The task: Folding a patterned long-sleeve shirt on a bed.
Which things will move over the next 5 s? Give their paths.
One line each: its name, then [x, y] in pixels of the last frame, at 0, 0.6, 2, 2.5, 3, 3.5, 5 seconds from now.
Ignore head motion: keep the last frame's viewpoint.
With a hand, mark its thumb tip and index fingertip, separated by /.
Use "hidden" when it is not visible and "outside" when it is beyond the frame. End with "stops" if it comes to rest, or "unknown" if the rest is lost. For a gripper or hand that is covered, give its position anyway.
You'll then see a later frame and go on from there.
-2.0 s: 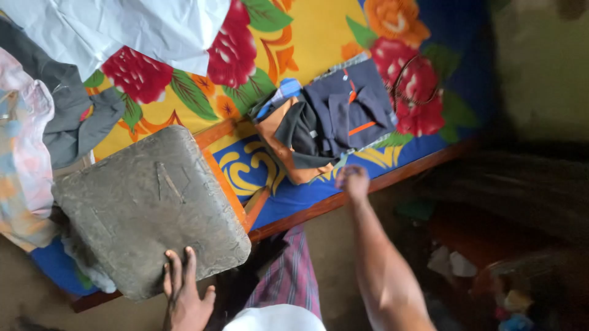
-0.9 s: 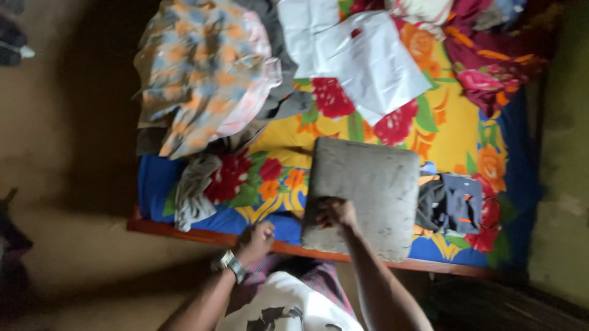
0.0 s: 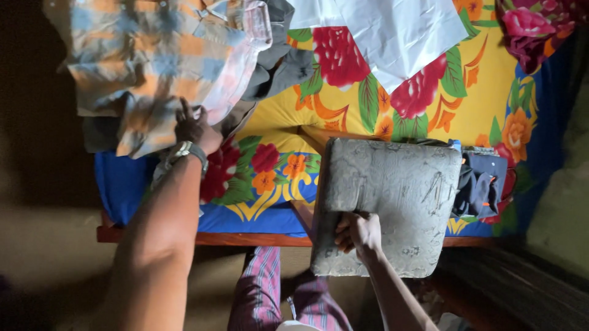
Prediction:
orange and blue checked shirt: [156, 64] [153, 51] outside outside outside outside [418, 323]
left hand: [213, 134]/[202, 104] [198, 114]/[188, 101] outside [313, 313]/[337, 303] outside outside/[364, 328] [303, 265]/[291, 254]
right hand: [347, 219]/[341, 228] [342, 216]/[336, 227] outside outside outside outside [570, 302]/[564, 286]

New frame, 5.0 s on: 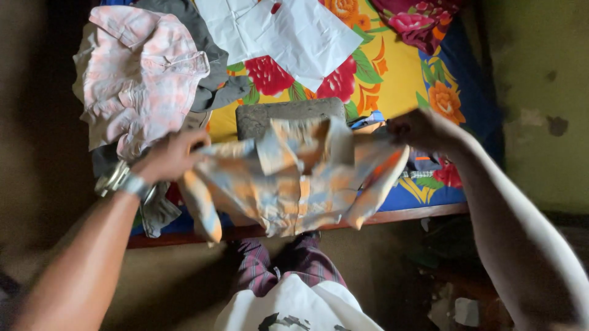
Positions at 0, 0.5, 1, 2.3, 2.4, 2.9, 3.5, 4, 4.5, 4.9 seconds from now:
orange and blue checked shirt: [296, 179] [298, 158] [289, 164] [312, 159] [312, 159] [299, 168] stops
left hand: [209, 156]/[203, 155] [224, 183]/[219, 180] [231, 233]/[215, 225] [265, 202]/[263, 201] [277, 181]/[273, 180] [288, 142]/[292, 139] [283, 140]/[282, 134] stops
right hand: [396, 142]/[391, 136] [367, 141]/[371, 138] [348, 218]/[349, 200] [344, 191]/[343, 184] [333, 175]/[330, 169] [307, 135]/[296, 129] [307, 137]/[301, 133] [316, 135]/[306, 133] [314, 132]/[302, 133] [318, 134]/[310, 133]

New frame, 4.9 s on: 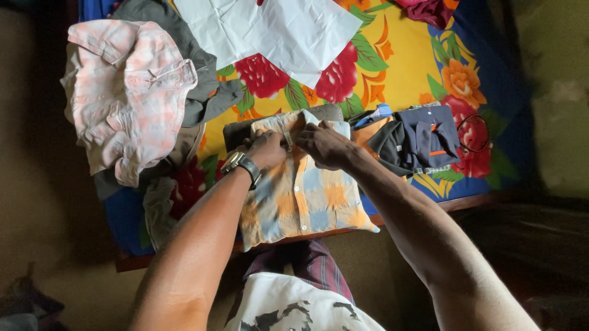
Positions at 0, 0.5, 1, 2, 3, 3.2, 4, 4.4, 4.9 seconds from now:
left hand: [279, 153]/[279, 144] [281, 154]/[277, 141] [281, 150]/[279, 143] [291, 139]/[286, 144] [295, 155]/[288, 150] [297, 150]/[288, 154] [292, 152]/[293, 143] [293, 150]/[288, 138] [268, 138]/[265, 126]
right hand: [309, 145]/[301, 144] [302, 146]/[297, 150] [307, 142]/[299, 137] [294, 145]/[284, 138] [297, 147]/[288, 150] [297, 147]/[288, 149] [297, 142]/[294, 144] [308, 147]/[301, 136] [349, 178]/[358, 161]

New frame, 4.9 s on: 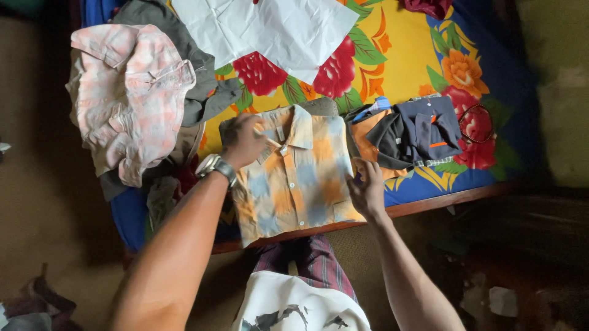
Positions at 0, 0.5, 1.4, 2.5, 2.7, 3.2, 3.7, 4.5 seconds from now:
orange and blue checked shirt: [293, 177] [292, 179] [288, 179] [305, 172] [308, 172] [303, 169] [290, 168] [305, 209]
left hand: [265, 136]/[262, 125] [227, 155]/[223, 148] [225, 217]/[208, 207] [223, 273]/[220, 270] [221, 278]/[219, 273] [243, 194]/[237, 188] [243, 139]/[234, 122] [282, 263]/[278, 257]
right hand: [347, 175]/[355, 157] [341, 133]/[344, 112] [363, 200]/[368, 199] [306, 208]/[313, 206] [309, 211]/[311, 205] [335, 260]/[338, 257] [362, 288]/[363, 285] [274, 216]/[298, 201]

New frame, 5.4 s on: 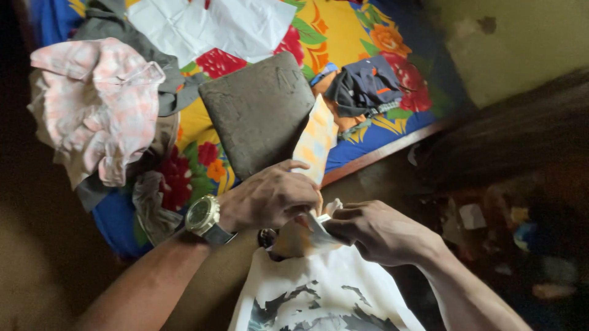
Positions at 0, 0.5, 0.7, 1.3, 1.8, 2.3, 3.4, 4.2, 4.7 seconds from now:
orange and blue checked shirt: [308, 198] [308, 228] [303, 212] [272, 186] [238, 210] [242, 209] [239, 114] [238, 121] [238, 121]
left hand: [304, 218]/[312, 214] [276, 209]/[281, 168] [273, 207]/[277, 196] [200, 220]/[203, 202] [154, 277]/[152, 253] [135, 245]/[133, 242] [162, 124]/[157, 128] [193, 195]/[189, 203] [221, 209]/[210, 208]
right hand: [353, 240]/[334, 231] [372, 250]/[358, 239] [370, 234]/[348, 224] [350, 159]/[342, 136] [281, 173]/[277, 157] [345, 158]/[341, 151] [306, 64]/[309, 67] [310, 135]/[314, 135] [324, 169]/[324, 169]

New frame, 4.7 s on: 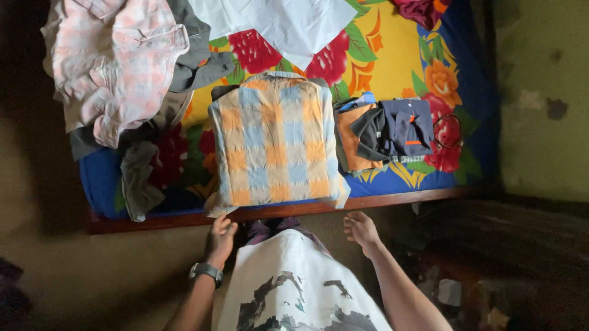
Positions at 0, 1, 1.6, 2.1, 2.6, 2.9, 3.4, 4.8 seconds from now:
orange and blue checked shirt: [274, 143] [274, 143] [265, 143] [281, 142] [290, 145] [277, 147] [280, 148] [248, 154]
left hand: [233, 222]/[222, 214] [266, 241]/[263, 234] [311, 246]/[306, 236] [324, 231]/[319, 215] [333, 229]/[330, 219] [338, 237]/[335, 218] [339, 242]/[340, 221] [286, 234]/[278, 228]
right hand: [347, 218]/[347, 216] [349, 211]/[348, 209] [331, 200]/[334, 193] [334, 203]/[324, 197] [329, 180]/[327, 186] [320, 172]/[315, 181] [320, 172]/[310, 175] [279, 149]/[280, 140]

